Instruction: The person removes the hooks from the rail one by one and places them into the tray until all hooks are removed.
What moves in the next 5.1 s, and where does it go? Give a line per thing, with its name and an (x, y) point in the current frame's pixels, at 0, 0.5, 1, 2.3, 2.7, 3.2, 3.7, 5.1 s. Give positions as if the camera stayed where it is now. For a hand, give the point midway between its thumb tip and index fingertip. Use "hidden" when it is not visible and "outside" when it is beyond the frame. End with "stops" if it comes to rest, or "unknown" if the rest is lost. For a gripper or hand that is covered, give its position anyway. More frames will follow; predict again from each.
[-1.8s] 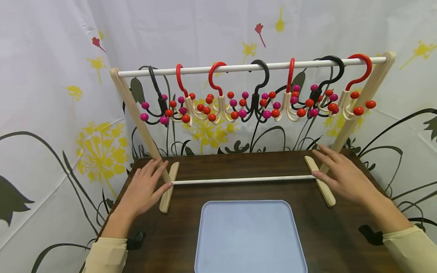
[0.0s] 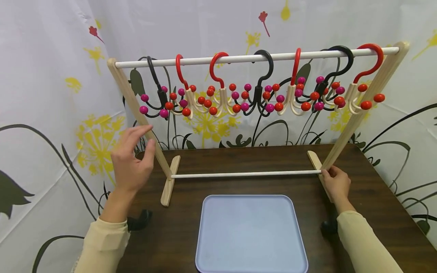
black multi-prong hook with pink balls: (163, 96) (163, 96) (162, 96) (143, 91) (126, 97) (140, 143) (210, 185) (277, 205)
left hand: (146, 134) (146, 89) (154, 85) (132, 72) (112, 78) (131, 131) (203, 175) (269, 197)

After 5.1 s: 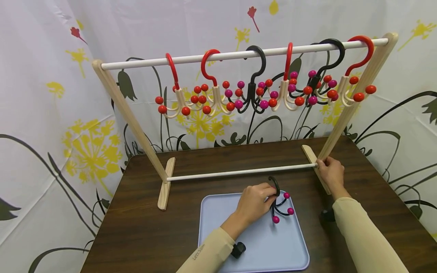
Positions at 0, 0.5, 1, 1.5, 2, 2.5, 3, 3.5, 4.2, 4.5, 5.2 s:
red and cream multi-prong hook: (179, 95) (179, 95) (179, 95) (179, 95) (179, 95) (179, 95) (179, 95) (182, 94) (180, 93) (173, 89) (157, 106)
left hand: (267, 194) (274, 195) (273, 196) (273, 196) (265, 193) (227, 141) (163, 86) (175, 90) (171, 87) (164, 82) (147, 100)

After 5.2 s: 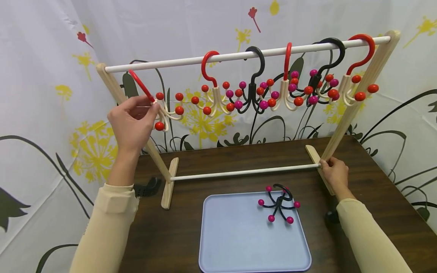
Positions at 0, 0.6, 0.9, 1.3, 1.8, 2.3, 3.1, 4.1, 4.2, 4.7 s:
red and cream multi-prong hook: (158, 108) (204, 169) (234, 198) (259, 221) (285, 241) (298, 242) (296, 239) stops
left hand: (148, 101) (195, 166) (224, 193) (249, 218) (275, 236) (286, 239) (287, 237) (280, 232) (277, 230) (235, 189)

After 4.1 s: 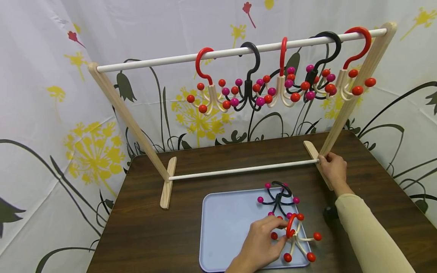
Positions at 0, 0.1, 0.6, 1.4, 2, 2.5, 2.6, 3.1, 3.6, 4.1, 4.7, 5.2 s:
red and cream multi-prong hook: (212, 90) (212, 90) (212, 90) (212, 90) (213, 90) (212, 90) (211, 89) (203, 83) (193, 86) (188, 108) (228, 167) (245, 187)
left hand: (279, 229) (277, 228) (233, 188) (184, 77) (205, 87) (204, 86) (203, 86) (194, 78) (184, 81) (179, 106) (220, 165) (237, 185)

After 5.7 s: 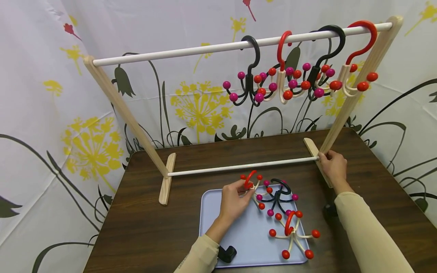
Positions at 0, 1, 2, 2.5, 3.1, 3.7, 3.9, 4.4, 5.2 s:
black multi-prong hook with pink balls: (249, 80) (249, 80) (249, 80) (249, 80) (249, 80) (249, 79) (249, 79) (242, 74) (219, 75)
left hand: (244, 187) (249, 190) (240, 183) (220, 125) (229, 79) (243, 78) (241, 79) (235, 73) (213, 73)

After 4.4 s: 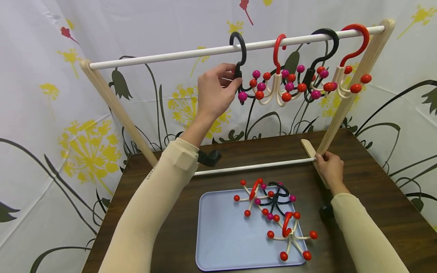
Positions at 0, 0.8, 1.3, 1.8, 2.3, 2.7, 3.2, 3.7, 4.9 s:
black multi-prong hook with pink balls: (238, 77) (214, 78) (191, 107) (202, 175) (216, 212) (236, 220) (243, 218) (246, 217) (248, 218)
left hand: (231, 76) (209, 76) (187, 106) (194, 172) (210, 210) (227, 218) (234, 216) (238, 214) (241, 215)

